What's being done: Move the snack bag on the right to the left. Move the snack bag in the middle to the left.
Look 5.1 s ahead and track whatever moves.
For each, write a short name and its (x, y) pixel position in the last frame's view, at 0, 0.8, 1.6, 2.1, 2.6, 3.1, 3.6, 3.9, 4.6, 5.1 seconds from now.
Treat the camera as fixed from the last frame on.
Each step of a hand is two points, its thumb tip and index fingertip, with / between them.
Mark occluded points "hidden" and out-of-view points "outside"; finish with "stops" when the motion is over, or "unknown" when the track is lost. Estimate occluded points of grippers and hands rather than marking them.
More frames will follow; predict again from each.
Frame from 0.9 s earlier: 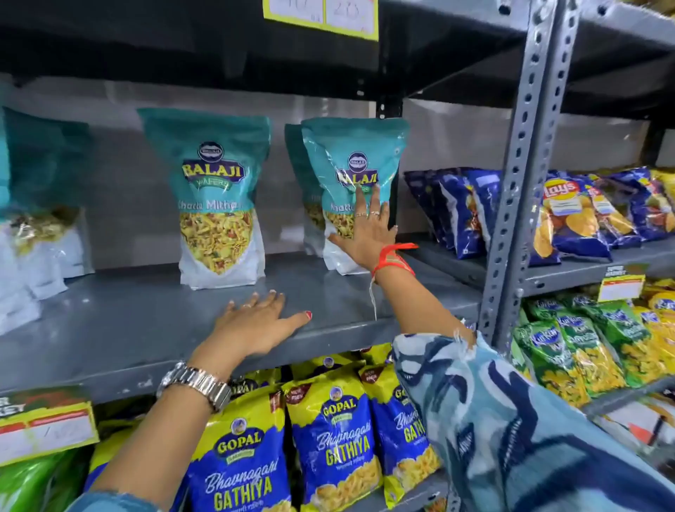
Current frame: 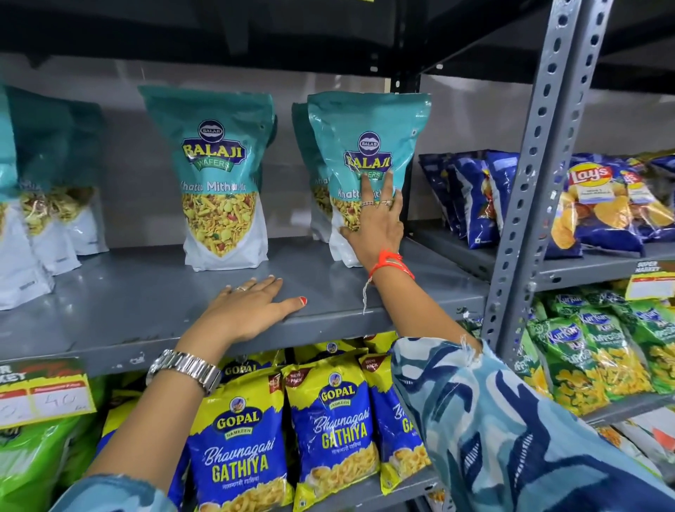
teal Balaji snack bag: (366, 176) (386, 180) (386, 179) (406, 188) stops
teal Balaji snack bag: (216, 178) (216, 178) (216, 178) (216, 178) (216, 178) (222, 178) (217, 182) (208, 185) (175, 193) (175, 193)
left hand: (304, 299)/(283, 274) (304, 299)/(281, 276) (303, 296)/(278, 277) (165, 310)/(137, 296) (113, 324)/(100, 292) stops
right hand: (342, 227)/(368, 175) (357, 242)/(391, 179) (343, 243)/(397, 172) (206, 225)/(236, 157) (167, 215)/(196, 156) (184, 228)/(199, 166) (173, 239)/(191, 168) (159, 251)/(175, 170) (111, 277)/(132, 164) (104, 269)/(154, 173)

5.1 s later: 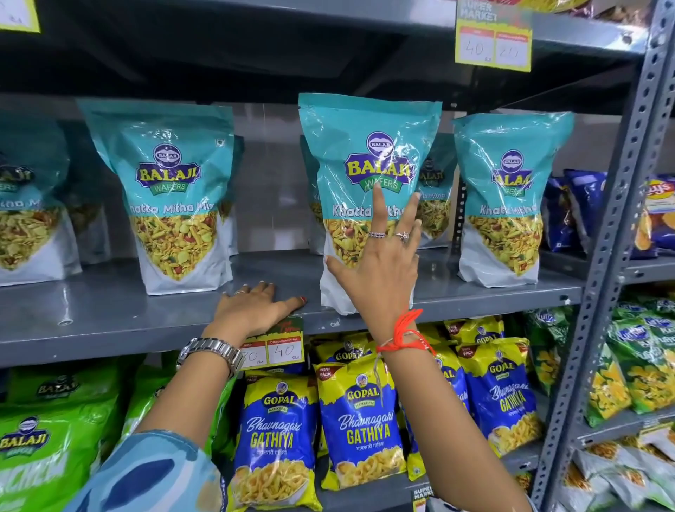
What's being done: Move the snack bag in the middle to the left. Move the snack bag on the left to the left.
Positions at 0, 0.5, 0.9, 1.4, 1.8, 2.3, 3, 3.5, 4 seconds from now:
teal Balaji snack bag: (172, 197) (172, 197) (172, 197) (172, 197) (172, 197) (172, 197) (187, 196) (177, 198) (170, 198)
left hand: (304, 298)/(275, 281) (305, 299)/(274, 282) (305, 299)/(275, 282) (305, 298)/(275, 283) (240, 296)/(209, 281) (85, 304)/(56, 285) (91, 315)/(75, 298) (89, 315)/(73, 306) (89, 315)/(71, 307)
right hand: (326, 254)/(378, 186) (329, 251)/(372, 188) (328, 249)/(370, 187) (314, 243)/(372, 187) (250, 224)/(295, 166) (123, 224)/(182, 176) (123, 245)/(160, 182) (105, 255)/(144, 187) (93, 259)/(137, 186)

